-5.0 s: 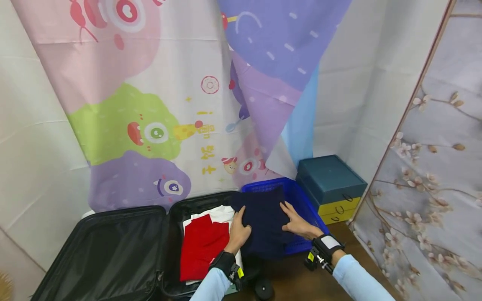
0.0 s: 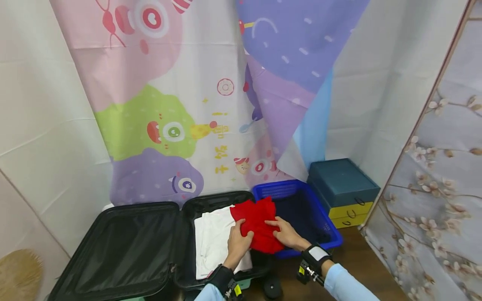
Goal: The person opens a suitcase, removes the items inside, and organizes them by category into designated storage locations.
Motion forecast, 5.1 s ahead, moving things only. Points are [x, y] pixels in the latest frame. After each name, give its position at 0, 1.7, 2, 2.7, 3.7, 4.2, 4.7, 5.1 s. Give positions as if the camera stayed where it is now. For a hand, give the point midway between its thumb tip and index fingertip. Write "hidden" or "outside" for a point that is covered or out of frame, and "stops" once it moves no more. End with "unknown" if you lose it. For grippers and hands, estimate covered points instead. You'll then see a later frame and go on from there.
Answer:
red folded garment: [257, 224] hidden [292, 226] stops
white folded garment: [216, 240] [216, 240] [216, 240] [221, 240] [221, 242] [224, 245] stops
left hand: [245, 222] [259, 247] [237, 247] [208, 256] [208, 254] [212, 252] stops

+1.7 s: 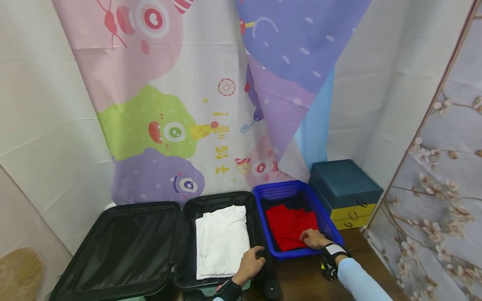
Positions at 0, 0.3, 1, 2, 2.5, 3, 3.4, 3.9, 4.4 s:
white folded garment: [222, 242] [222, 242] [210, 244] [213, 244] [218, 247] [221, 246] [222, 246] [236, 230] [274, 222]
left hand: [260, 248] [238, 248] [209, 256] [208, 255] [212, 252] [213, 253] [211, 252] [222, 233] [256, 225]

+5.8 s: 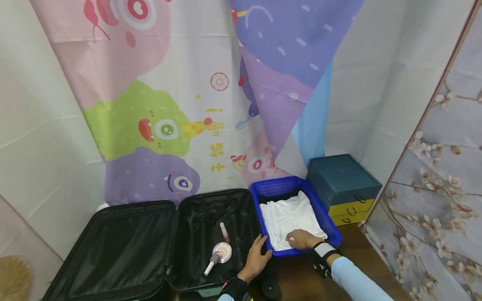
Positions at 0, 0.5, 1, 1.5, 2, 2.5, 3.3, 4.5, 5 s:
teal and yellow drawer box: [344, 186] [344, 186] [344, 186] [344, 185] [348, 190] [358, 203] [363, 210] [370, 223] [373, 232]
left hand: [266, 239] [257, 252] [244, 273] stops
right hand: [285, 236] [288, 227] [323, 189] [329, 190] [335, 194] [341, 206] [342, 208] [346, 216] [351, 213]

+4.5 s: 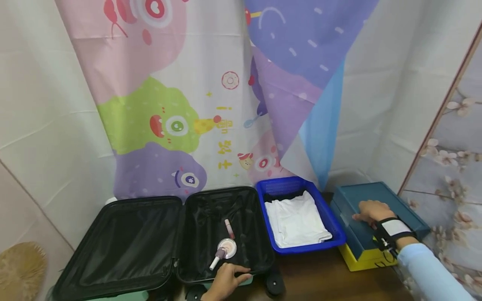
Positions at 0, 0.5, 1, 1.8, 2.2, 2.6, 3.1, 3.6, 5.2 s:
teal and yellow drawer box: [375, 222] [378, 232] [380, 232] [384, 237] [389, 248] [386, 260] [371, 269] [363, 271] [341, 275]
left hand: [248, 266] [248, 267] [249, 267] [249, 267] [250, 266] [249, 266] [249, 266] [248, 266] [257, 259]
right hand: [351, 216] [356, 212] [355, 222] [355, 231] [353, 234] [341, 233] [326, 231] [317, 230] [299, 238]

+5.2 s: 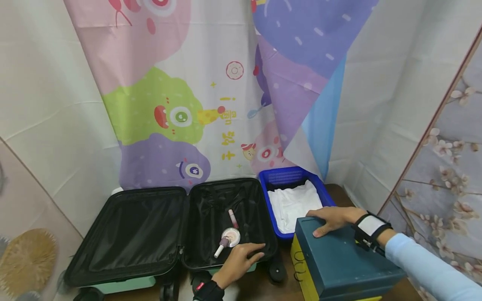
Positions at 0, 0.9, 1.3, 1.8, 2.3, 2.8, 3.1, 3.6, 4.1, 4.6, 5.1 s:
makeup brush with white handle: [221, 247] [221, 247] [221, 247] [221, 247] [221, 247] [221, 247] [225, 241] [224, 242] [222, 241] [221, 241] [233, 225]
left hand: [262, 245] [290, 257] [287, 254] [273, 254] [263, 255] [242, 243] [221, 244] [221, 249] [219, 247] [214, 240] [228, 221]

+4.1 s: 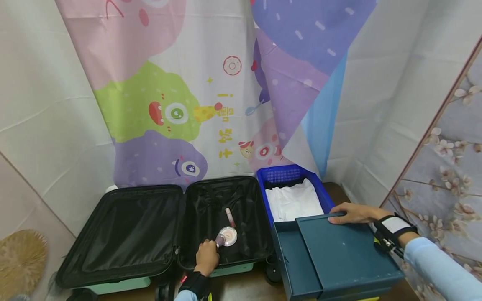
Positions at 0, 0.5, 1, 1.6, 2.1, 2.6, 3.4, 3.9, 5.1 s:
makeup brush with white handle: [219, 241] [217, 240] [229, 225] [277, 232] [289, 243] [294, 247] [294, 249] [294, 249] hidden
left hand: [215, 247] [210, 239] [225, 220] [263, 226] [279, 235] [284, 236] [275, 230] [274, 231] [286, 234]

